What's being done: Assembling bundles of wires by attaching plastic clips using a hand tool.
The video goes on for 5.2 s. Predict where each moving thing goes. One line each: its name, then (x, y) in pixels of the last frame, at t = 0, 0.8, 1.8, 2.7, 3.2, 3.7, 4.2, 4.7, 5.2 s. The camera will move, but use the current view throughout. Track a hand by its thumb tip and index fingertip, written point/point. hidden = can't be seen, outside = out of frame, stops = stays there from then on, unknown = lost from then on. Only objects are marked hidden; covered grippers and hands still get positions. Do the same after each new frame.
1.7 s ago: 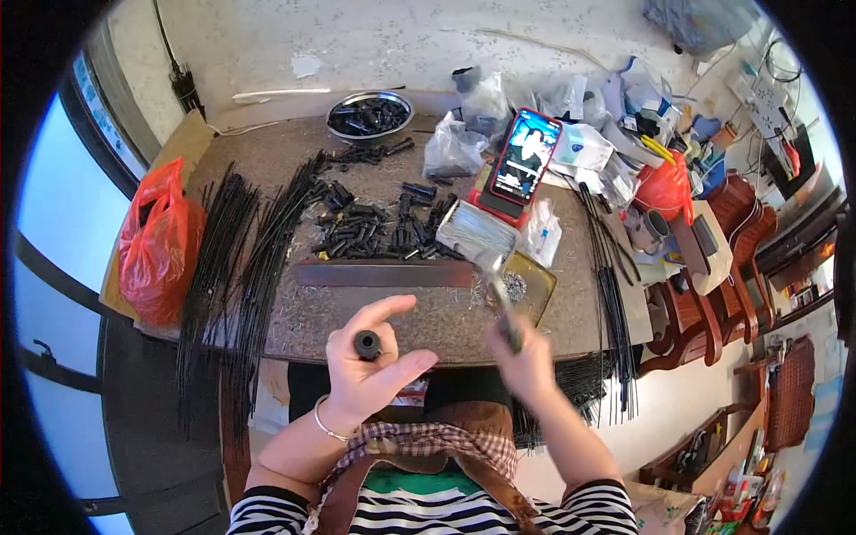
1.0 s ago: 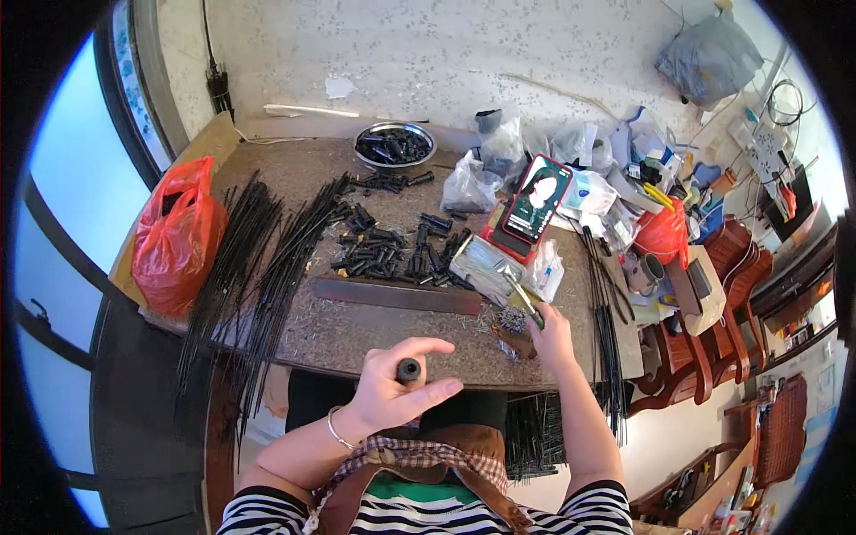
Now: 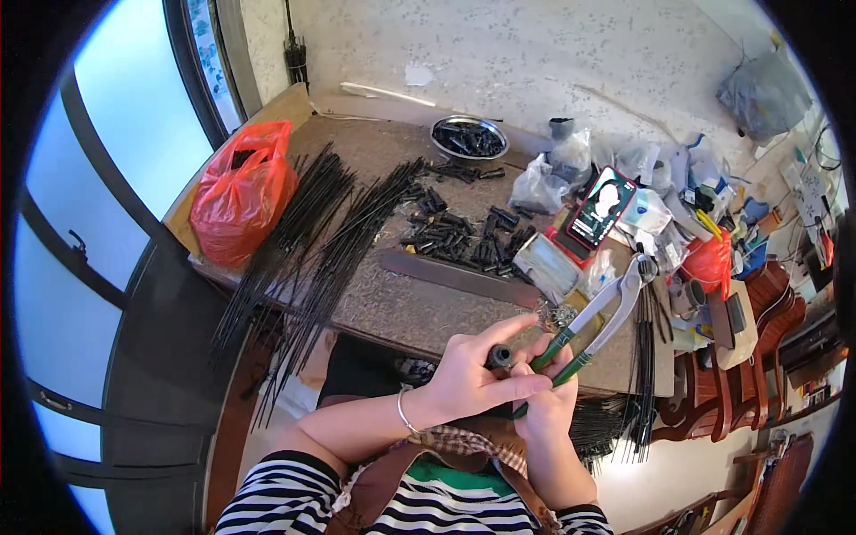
green-handled pincers: (595, 322) (565, 321) (501, 390) (516, 324) (528, 351) stops
black rib bundle with plastic cap: (499, 360) (427, 330) (398, 338) (476, 314) (586, 397) (620, 329) hidden hidden hidden
bundle of black wire ribs: hidden hidden hidden hidden hidden (271, 289) (255, 266) (338, 88) (419, 171)
left hand: (551, 392)/(541, 325) (486, 371)/(491, 306) (471, 379)/(451, 344) (530, 342)/(510, 270) (495, 326)/(503, 245) (294, 300)/(279, 289) (278, 276)/(267, 274) (369, 120)/(364, 128) (470, 225)/(460, 225)
right hand: (528, 378)/(548, 362) (525, 397)/(524, 383) (480, 446)/(481, 403) (545, 362)/(567, 338) (587, 413)/(611, 377) (628, 381)/(647, 370) (517, 372)/(521, 363) (517, 396)/(511, 386) (499, 415)/(504, 387)

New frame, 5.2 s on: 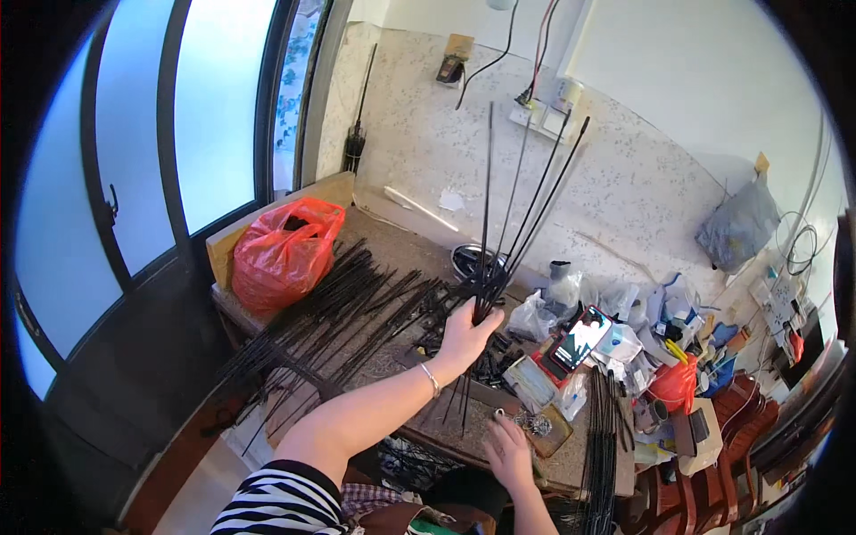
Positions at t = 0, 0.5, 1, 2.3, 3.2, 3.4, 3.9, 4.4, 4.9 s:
bundle of black wire ribs: (487, 288) (496, 333) (480, 418) (465, 382) (470, 391) (470, 383) (491, 345) (495, 341) (487, 366)
thin silver wire: hidden hidden hidden hidden hidden hidden hidden (532, 347) (526, 386)
left hand: (509, 323)/(503, 322) (514, 339)/(522, 337) (477, 441)/(483, 432) (460, 428)/(471, 424) (473, 434)/(483, 427) (475, 426)/(486, 418) (508, 396)/(520, 392) (519, 376)/(524, 372) (517, 393)/(523, 387)
right hand: (498, 457)/(505, 435) (472, 421)/(483, 406) (514, 365)/(475, 375) (493, 376)/(487, 374) (494, 397)/(490, 390) (492, 394)/(486, 382) (543, 365)/(547, 363) (544, 365)/(541, 358) (548, 412)/(543, 397)

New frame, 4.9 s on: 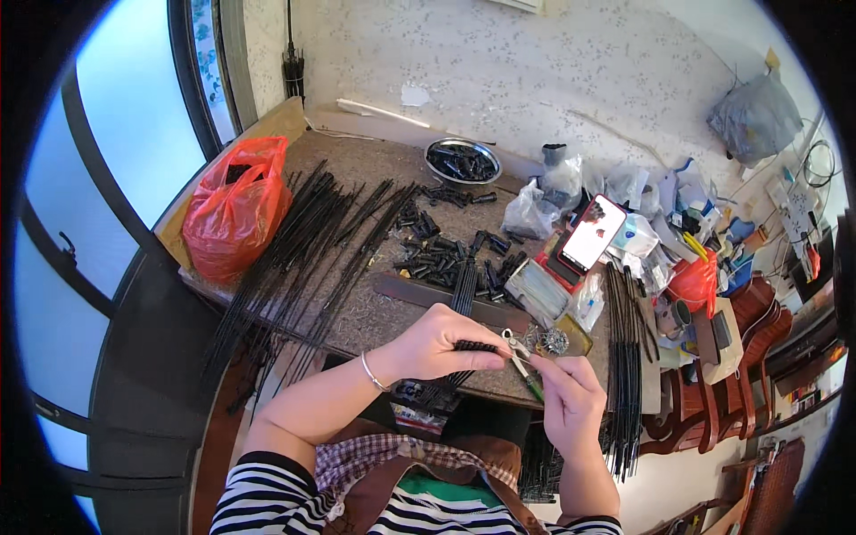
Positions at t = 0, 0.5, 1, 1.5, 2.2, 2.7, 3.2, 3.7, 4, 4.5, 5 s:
bundle of black wire ribs: (459, 334) (453, 338) (456, 346) (436, 362) (446, 337) (443, 342) (441, 344) (434, 342) (437, 344) (443, 338) (446, 327)
thin silver wire: (522, 354) (505, 363) (478, 350) hidden hidden hidden hidden hidden hidden hidden hidden
thin silver wire: hidden hidden hidden hidden (474, 265) (453, 290) (476, 258) hidden hidden hidden hidden
left hand: (507, 374)/(516, 361) (509, 394)/(516, 377) (484, 407)/(498, 376) (436, 400)/(463, 358) (435, 381)/(466, 341) (443, 373)/(462, 339) (444, 390)/(460, 343) (436, 383)/(455, 340) (437, 383)/(455, 342) (438, 385)/(461, 338) (445, 358)/(464, 332)
right hand: (556, 390)/(548, 373) (540, 403)/(524, 381) (511, 388)/(494, 368) (537, 279)/(537, 279) (499, 278)/(493, 277) (477, 300)/(476, 294) (497, 269)/(495, 269) (509, 269)/(513, 257) (460, 283)/(467, 270) (492, 237)/(495, 241) (550, 173)/(553, 178)

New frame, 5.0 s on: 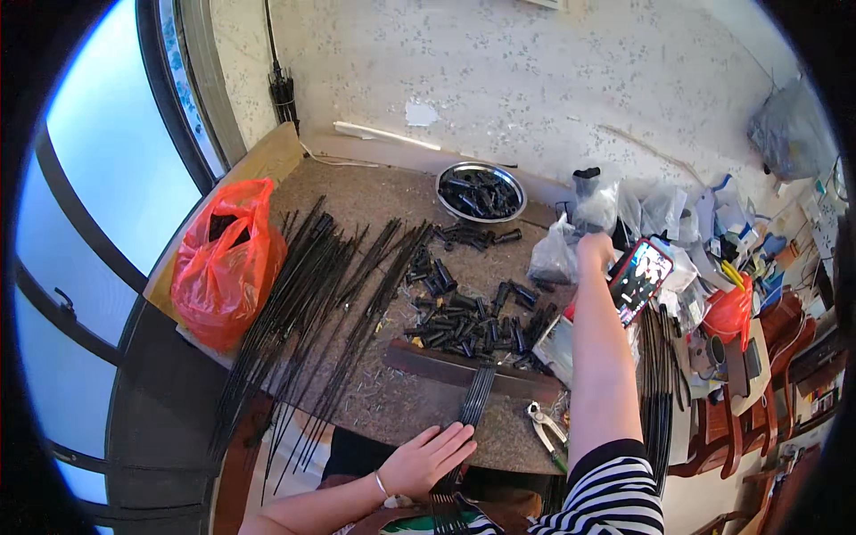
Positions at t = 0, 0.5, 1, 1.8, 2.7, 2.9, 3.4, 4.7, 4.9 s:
bundle of black wire ribs: (460, 448) (452, 459) (459, 464) (460, 455) (453, 459) (451, 459) (449, 473) stops
thin silver wire: hidden hidden hidden (495, 372) (502, 377) (490, 374) hidden (480, 381) (478, 386)
left hand: (458, 482)/(481, 455) (449, 497)/(472, 463) (459, 507)/(482, 466) (456, 483)/(483, 456) (449, 493)/(475, 461) (450, 490)/(473, 459) (450, 505)/(474, 475) (451, 491)/(474, 471) (450, 495)/(472, 474)
right hand: (590, 233)/(593, 238) (575, 326)/(581, 324) (571, 381)/(571, 376) (523, 388)/(519, 384) (533, 395)/(525, 387) (524, 395)/(513, 388) (567, 382)/(573, 379) (515, 397)/(510, 393) (508, 401)/(505, 396)

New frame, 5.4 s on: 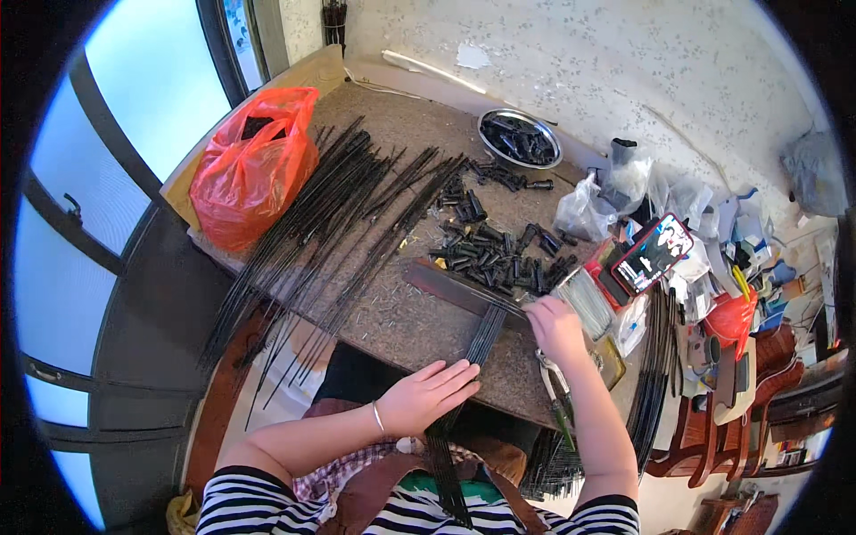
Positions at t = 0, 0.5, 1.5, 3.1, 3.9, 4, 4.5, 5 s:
bundle of black wire ribs: (457, 393) (450, 442) (580, 468) (543, 375) (464, 459) (456, 469) (463, 498) (438, 497)
long black plastic sleeve: hidden hidden hidden hidden (456, 345) (457, 354) (462, 365) (469, 380)
short black plastic clip: hidden hidden hidden hidden hidden hidden (471, 268) (483, 384)
left hand: (447, 431)/(484, 395) (454, 483)/(481, 437) (532, 490)/(567, 485) (533, 173)/(529, 161) (477, 370)/(475, 354) (478, 372)/(475, 359) (484, 303)/(476, 295) (503, 406)/(506, 402)
right hand: (539, 327)/(538, 322) outside/(443, 511) (708, 456)/(693, 443) (559, 350)/(548, 348) (511, 409)/(507, 400) (507, 416)/(503, 406) (527, 449)/(524, 443) (492, 447)/(496, 439)

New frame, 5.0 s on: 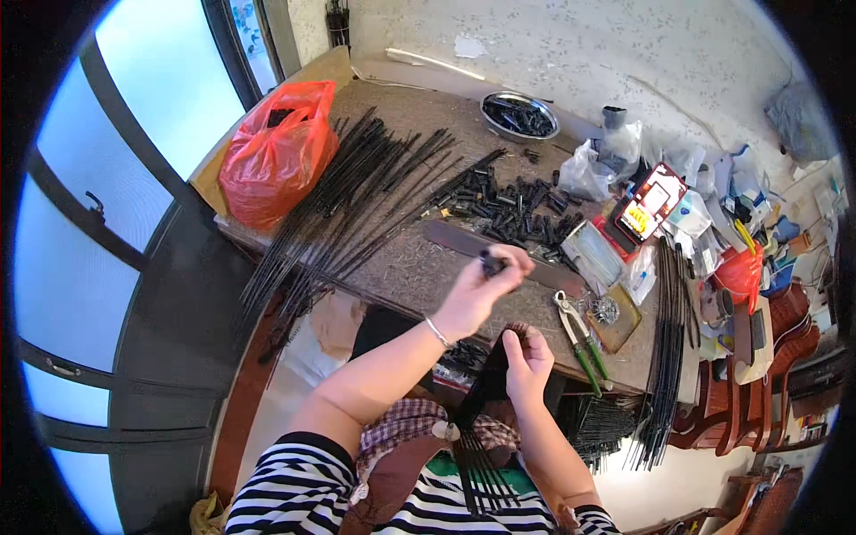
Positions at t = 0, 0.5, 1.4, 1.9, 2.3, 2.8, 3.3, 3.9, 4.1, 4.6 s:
bundle of black wire ribs: (471, 408) (475, 393) (488, 386) (490, 386) (490, 384) (491, 394) (495, 399) (496, 407) stops
long black plastic sleeve: (490, 262) (457, 298) (470, 287) (474, 289) (468, 295) (484, 319) (478, 309) (475, 308) (474, 308) (525, 273)
short black plastic clip: (502, 265) (495, 306) (509, 296) (513, 299) (510, 300) (515, 305) (511, 304) (508, 315) (503, 313) (513, 319)
left hand: (522, 284)/(524, 281) (491, 328)/(500, 315) (504, 317)/(512, 306) (510, 319)/(515, 307) (508, 324)/(512, 309) (521, 330)/(514, 316) (513, 331)/(514, 318) (509, 338)/(511, 331) (505, 340)/(499, 332) (550, 303)/(563, 290)
right hand: (518, 346)/(521, 339) (520, 332)/(529, 325) (525, 327)/(537, 321) (526, 326)/(538, 320) (526, 322)/(537, 319) (529, 331)/(539, 328) (526, 328)/(532, 329) (521, 340)/(511, 339) (518, 343)/(504, 343) (523, 347)/(521, 353)

